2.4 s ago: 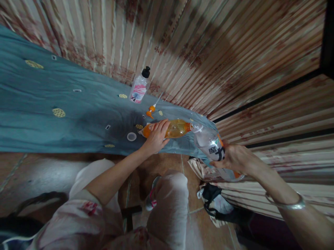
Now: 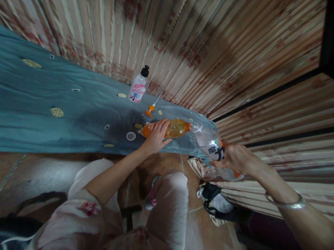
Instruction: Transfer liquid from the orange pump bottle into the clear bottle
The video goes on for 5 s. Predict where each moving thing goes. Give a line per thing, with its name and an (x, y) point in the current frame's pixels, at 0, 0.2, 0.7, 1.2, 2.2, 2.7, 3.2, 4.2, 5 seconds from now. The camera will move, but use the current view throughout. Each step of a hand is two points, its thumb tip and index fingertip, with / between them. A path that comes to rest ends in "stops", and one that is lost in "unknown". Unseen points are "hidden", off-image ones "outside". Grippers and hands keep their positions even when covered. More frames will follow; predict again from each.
right hand: (211, 160)/(224, 158) (211, 160)/(224, 159) (211, 160)/(224, 158) (212, 159)/(221, 155) (212, 160)/(220, 151) stops

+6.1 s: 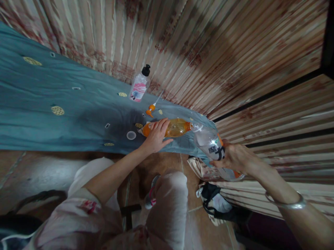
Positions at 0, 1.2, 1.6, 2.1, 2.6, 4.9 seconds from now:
orange translucent pump bottle: (168, 128) (168, 129) (167, 129) (167, 128) (167, 128) (159, 118)
large clear bottle with orange handle: (217, 149) (217, 149) (217, 149) (216, 149) (216, 149) (184, 162)
left hand: (173, 140)/(171, 121) (173, 140)/(171, 121) (173, 140)/(171, 121) (173, 140)/(171, 121) (173, 140)/(171, 121) (162, 130)/(153, 110)
right hand: (212, 159)/(221, 150) (212, 160)/(222, 151) (212, 160)/(221, 151) (211, 160)/(221, 150) (211, 159)/(219, 152) (177, 168)/(177, 161)

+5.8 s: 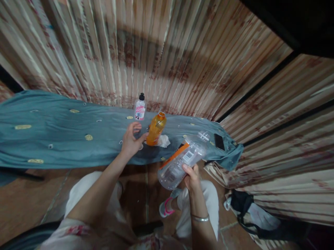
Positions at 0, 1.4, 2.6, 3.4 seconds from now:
orange translucent pump bottle: (156, 129) (156, 129) (158, 130) (162, 133)
large clear bottle with orange handle: (181, 164) (183, 138) (194, 141) (204, 148)
left hand: (150, 134)/(142, 125) (180, 153)/(175, 135) (163, 135)/(158, 119) (166, 139)/(164, 123)
right hand: (183, 164)/(185, 159) (178, 144)/(184, 129) (183, 146)/(189, 123) (194, 153)/(197, 128)

